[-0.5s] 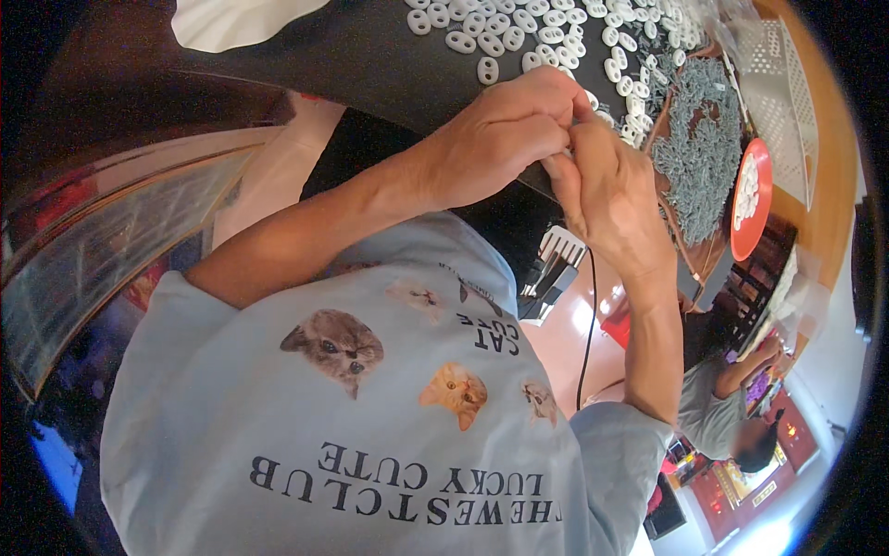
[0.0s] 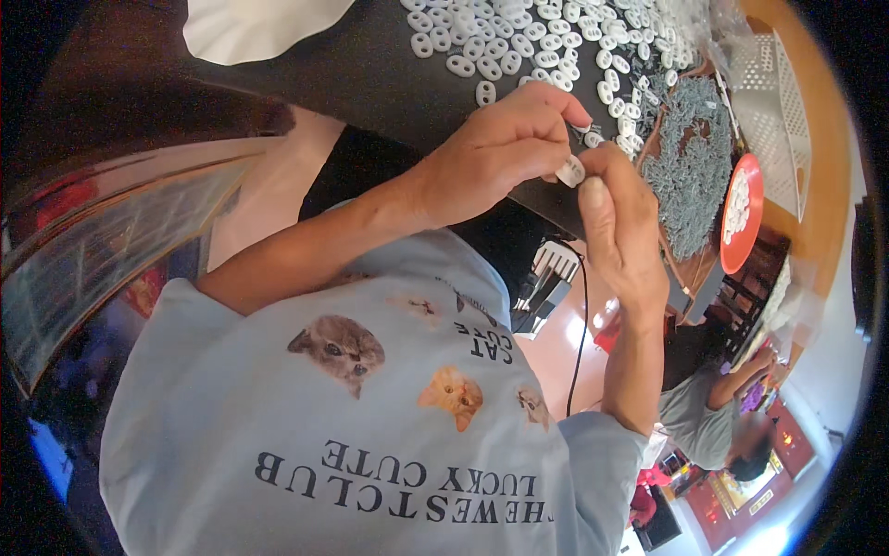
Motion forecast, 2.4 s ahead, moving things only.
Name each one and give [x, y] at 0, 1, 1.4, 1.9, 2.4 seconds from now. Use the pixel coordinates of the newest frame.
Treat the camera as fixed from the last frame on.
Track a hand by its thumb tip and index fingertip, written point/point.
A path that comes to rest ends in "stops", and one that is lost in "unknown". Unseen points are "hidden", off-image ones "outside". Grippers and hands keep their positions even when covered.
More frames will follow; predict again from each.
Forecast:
small white oval plastic piece with metal clip: [571, 171] [564, 157] [556, 161] [560, 149] [554, 164]
left hand: [558, 154]/[557, 172] [547, 145]/[560, 161] [561, 145]/[555, 159] [550, 146]/[556, 156] [542, 166]/[551, 166]
right hand: [577, 180]/[580, 173] [558, 165]/[572, 158] [573, 165]/[580, 182] [569, 161]/[573, 169] [573, 174]/[571, 172]

